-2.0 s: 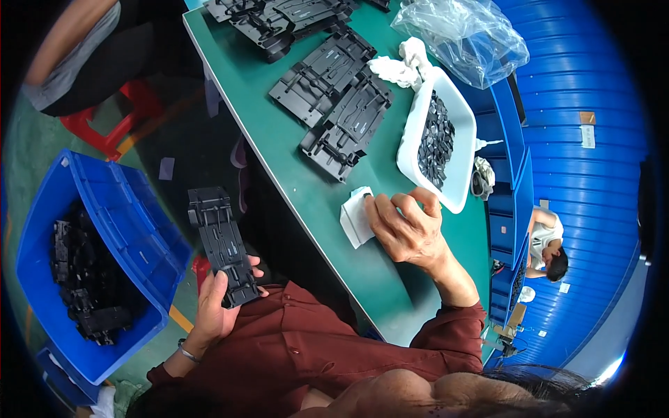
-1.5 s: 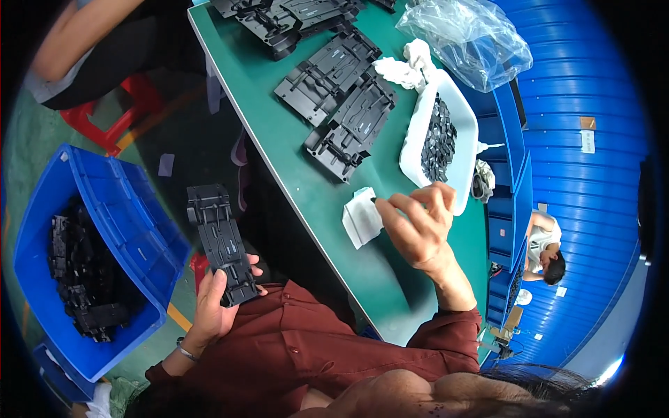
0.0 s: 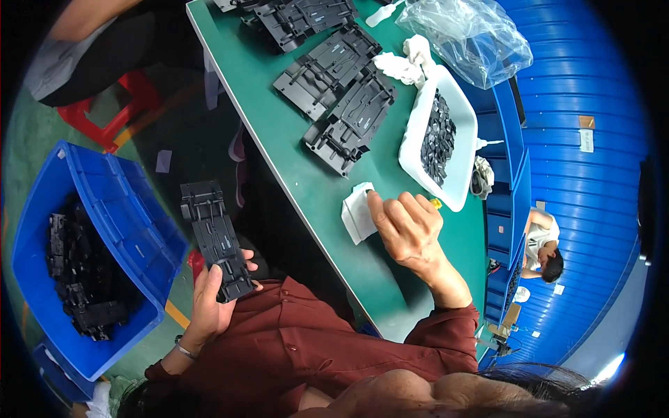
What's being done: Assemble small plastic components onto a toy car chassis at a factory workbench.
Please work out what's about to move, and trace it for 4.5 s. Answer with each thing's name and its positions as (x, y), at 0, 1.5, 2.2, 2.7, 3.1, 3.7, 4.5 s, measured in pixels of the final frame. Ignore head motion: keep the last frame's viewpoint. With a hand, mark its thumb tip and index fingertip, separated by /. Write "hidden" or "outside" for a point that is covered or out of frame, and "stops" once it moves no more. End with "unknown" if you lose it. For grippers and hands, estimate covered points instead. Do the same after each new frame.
black toy car chassis: (215, 239) (212, 239) (206, 240) (228, 252) stops
small black plastic component: (369, 192) (366, 193) (382, 205) (382, 211) (384, 217) (381, 220) (380, 267)
left hand: (212, 263)/(235, 246) (185, 262)/(231, 243) (179, 276)/(236, 243) (196, 288)/(261, 260) unknown
right hand: (386, 210)/(380, 194) (380, 202)/(377, 196) (394, 204)/(393, 210) (393, 213)/(390, 221) (389, 224)/(394, 223) (392, 234)/(392, 227) (394, 272)/(391, 275)

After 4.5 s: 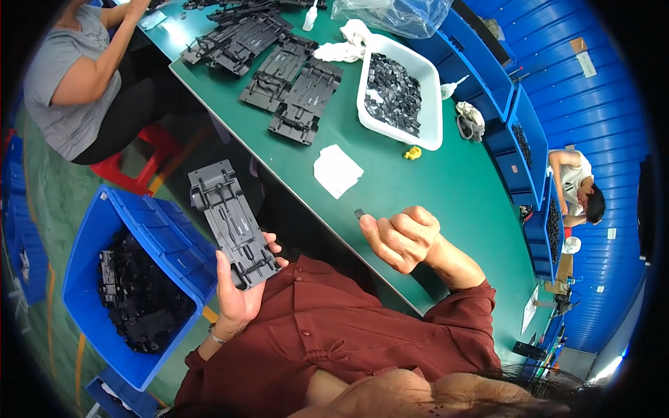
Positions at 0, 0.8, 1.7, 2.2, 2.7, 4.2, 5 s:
black toy car chassis: (232, 224) (231, 226) (231, 227) (231, 228) hidden (202, 215) (211, 225)
small black plastic component: (360, 213) (375, 194) (360, 206) (354, 195) (344, 189) hidden (220, 270)
right hand: (379, 218)/(369, 217) (383, 195)/(385, 198) (366, 201)/(371, 209) (365, 200)/(366, 199) (359, 205)/(351, 193) (200, 263)/(196, 262) (231, 266)/(227, 266)

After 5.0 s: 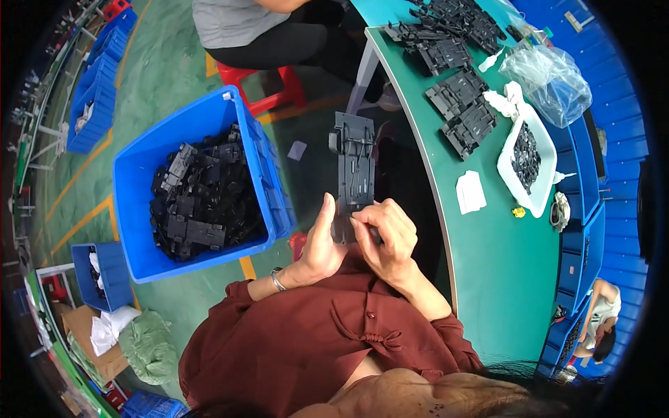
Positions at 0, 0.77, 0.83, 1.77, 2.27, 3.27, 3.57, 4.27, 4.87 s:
black toy car chassis: (354, 176) (384, 178) (385, 178) (388, 179) (390, 182) (387, 181) (383, 181) (379, 181) (374, 184)
small black plastic component: (347, 216) (361, 237) (362, 237) (361, 238) (361, 236) (358, 232) (356, 231) (350, 232) (346, 233)
left hand: (321, 195)/(361, 198) (340, 203)/(393, 213) (341, 204)/(394, 214) (341, 205)/(393, 215) (347, 210)/(390, 214) (349, 211)/(385, 221) (350, 221)/(378, 218) (349, 218)/(359, 239) (339, 213)/(353, 237)
right hand: (357, 218)/(361, 216) (372, 238)/(374, 237) (371, 238)/(374, 236) (371, 237)/(375, 237) (365, 238)/(372, 235) (366, 235)/(369, 232) (367, 235)/(366, 233) unknown

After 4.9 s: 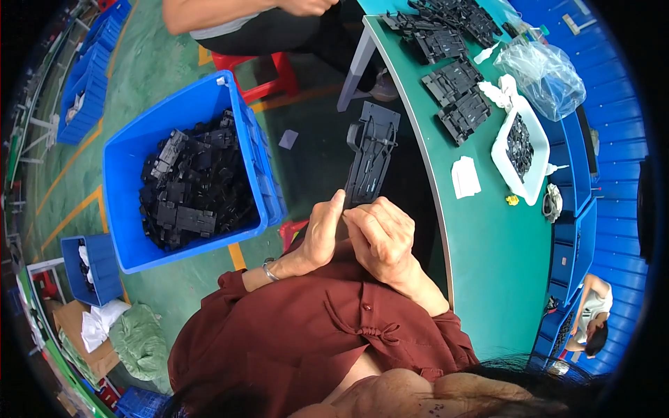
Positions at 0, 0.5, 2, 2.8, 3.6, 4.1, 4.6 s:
black toy car chassis: (369, 165) (364, 161) (364, 149) (371, 150) (365, 154) (358, 158) (352, 161)
left hand: (334, 194)/(348, 219) (329, 192)/(357, 197) (378, 196)/(379, 158) (379, 190)/(382, 159) (374, 190)/(377, 162) unknown
right hand: (355, 217)/(354, 214) (351, 214)/(352, 208) (503, 162)/(504, 159) (517, 162)/(517, 156) (526, 163)/(524, 163) (526, 167)/(523, 163) (518, 169)/(516, 166)

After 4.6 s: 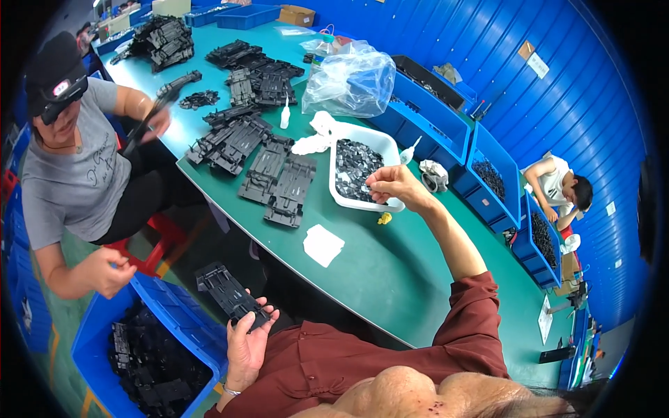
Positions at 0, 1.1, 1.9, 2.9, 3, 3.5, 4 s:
black toy car chassis: (231, 297) (230, 294) (225, 284) (233, 291) (231, 289) (233, 288) hidden
small black plastic component: (367, 184) hidden hidden (350, 237) (349, 236) (340, 237) (335, 234)
right hand: (373, 187)/(371, 186) (380, 182)/(377, 179) (380, 182)/(378, 180) (356, 236)/(357, 234) (355, 235)/(355, 233) (350, 238)/(346, 234) (345, 236)/(340, 231)

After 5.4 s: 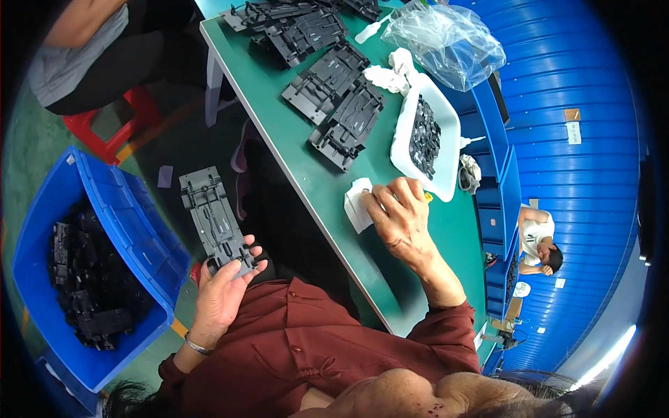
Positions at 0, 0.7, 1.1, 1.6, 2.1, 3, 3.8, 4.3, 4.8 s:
black toy car chassis: hidden (217, 223) (217, 223) (217, 224) (218, 224) (219, 226) (223, 233) (233, 238) (248, 243)
small black plastic component: (364, 192) (367, 185) (364, 185) (366, 188) (364, 187) (384, 205) (382, 207) (325, 258) (300, 287)
right hand: (375, 214)/(371, 194) (373, 190)/(372, 185) (369, 190)/(369, 185) (375, 195)/(375, 187) (376, 193)/(375, 189) (392, 209)/(393, 205) (391, 209)/(393, 209) (334, 258)/(337, 253) (308, 284)/(315, 291)

